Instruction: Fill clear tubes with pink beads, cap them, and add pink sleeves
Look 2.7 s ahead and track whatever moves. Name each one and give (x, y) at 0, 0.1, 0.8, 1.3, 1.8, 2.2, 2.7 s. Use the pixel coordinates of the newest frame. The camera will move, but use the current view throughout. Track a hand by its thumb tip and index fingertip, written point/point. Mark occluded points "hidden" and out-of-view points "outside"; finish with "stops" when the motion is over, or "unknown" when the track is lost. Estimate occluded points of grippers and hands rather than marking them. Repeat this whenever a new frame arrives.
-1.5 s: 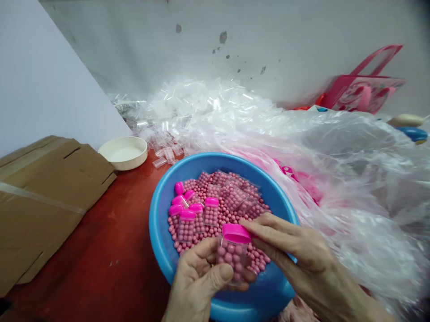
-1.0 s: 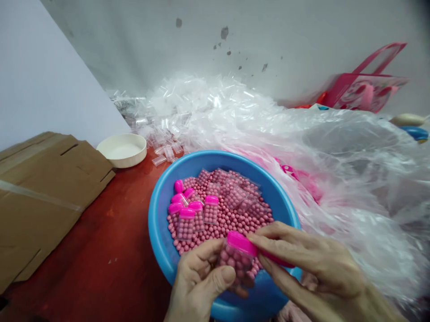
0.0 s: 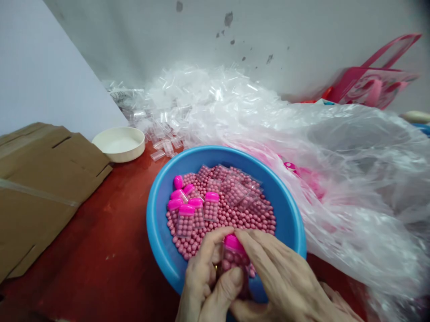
clear tube of pink beads: (234, 264) (231, 264) (239, 263) (237, 264) (235, 264) (238, 276) (237, 274)
pink flip-top cap: (233, 242) (231, 246) (249, 243) (243, 245) (239, 247) stops
left hand: (243, 264)/(237, 230) (241, 265)/(238, 236) (245, 258)/(230, 224) (243, 266)/(228, 221) (237, 260)/(229, 228) (235, 256)/(239, 239) (238, 251)/(237, 233)
right hand: (240, 275)/(232, 235) (238, 277)/(230, 241) (271, 231)/(270, 222) unknown

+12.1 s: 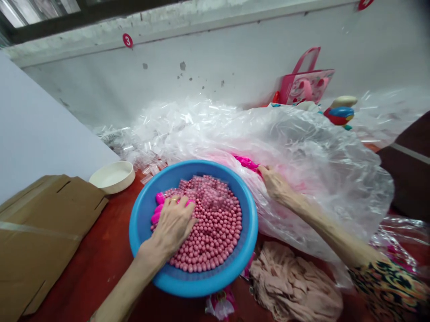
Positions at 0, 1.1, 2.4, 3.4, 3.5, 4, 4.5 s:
bunch of pink caps: (257, 167) hidden (198, 247) stops
clear tube of pink beads: hidden hidden (194, 193) (180, 217) (179, 218) (184, 226) (187, 236)
pink flip-top cap: hidden hidden (239, 227) hidden hidden (206, 200) (195, 215)
left hand: (193, 217)/(193, 213) (175, 204)/(170, 203) (200, 193)/(199, 191) (186, 225)/(185, 210) (185, 225)/(185, 212) (190, 234)/(189, 221) (192, 245)/(196, 236)

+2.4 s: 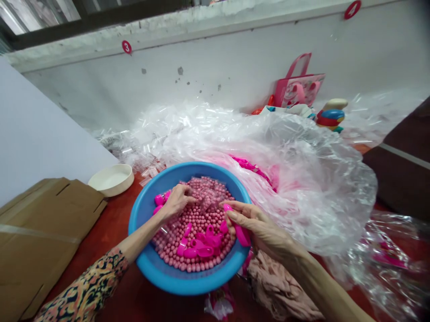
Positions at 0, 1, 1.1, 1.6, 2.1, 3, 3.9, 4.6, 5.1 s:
clear tube of pink beads: (193, 194) (179, 217) (178, 218) (183, 225) (186, 235) (184, 232) (179, 229) (185, 234) (186, 234)
pink flip-top cap: (236, 225) hidden hidden (204, 200) (194, 215) (185, 210) (213, 218) (206, 227) (186, 216)
left hand: (199, 194)/(198, 192) (185, 225)/(184, 210) (184, 224)/(184, 212) (189, 233)/(188, 221) (191, 244)/(194, 235) (190, 241)/(190, 229) (185, 231)/(182, 220) (190, 236)/(189, 224) (190, 235)/(191, 226)
right hand: (225, 212)/(222, 209) (189, 231)/(188, 224) (190, 233)/(189, 227) (198, 205)/(206, 210) (187, 224)/(201, 223) (172, 219)/(189, 220) (198, 220)/(208, 225) (199, 212)/(193, 207) (188, 206)/(197, 203)

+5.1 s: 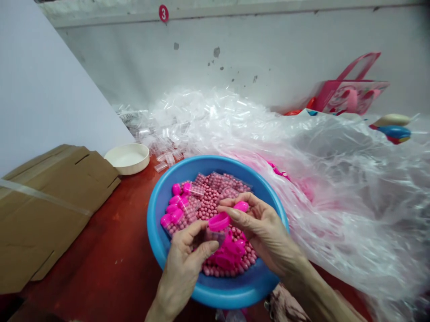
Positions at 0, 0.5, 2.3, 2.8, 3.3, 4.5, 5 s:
clear tube of pink beads: (215, 237) (217, 237) hidden hidden outside outside outside
pink flip-top cap: (224, 218) (232, 210) hidden outside (268, 312) (251, 298) outside
right hand: (230, 209)/(238, 205) (239, 214)/(236, 209) unknown

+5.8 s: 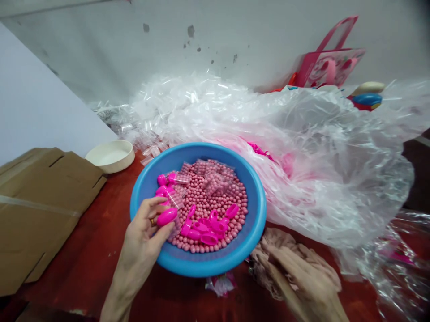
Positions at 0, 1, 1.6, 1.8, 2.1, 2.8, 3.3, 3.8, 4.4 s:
clear tube of pink beads: hidden hidden hidden hidden hidden (205, 174) (213, 212) (217, 233) (210, 227)
pink flip-top cap: hidden hidden hidden hidden (212, 212) (212, 213) (238, 214) (256, 208) (235, 203)
left hand: (173, 218)/(169, 206) (196, 207)/(197, 216) (223, 210)/(218, 206) (220, 203)/(212, 205) (220, 194)/(213, 204) (211, 169)/(208, 173) (222, 216)/(219, 207) (225, 236)/(224, 225) (217, 231)/(214, 216)
right hand: (273, 260)/(263, 246) (227, 283)/(225, 292) (242, 236)/(235, 225) (217, 227)/(204, 214) (220, 225)/(206, 206) (222, 221)/(211, 215) (240, 209)/(229, 198) (255, 207)/(250, 198) (233, 194)/(239, 197)

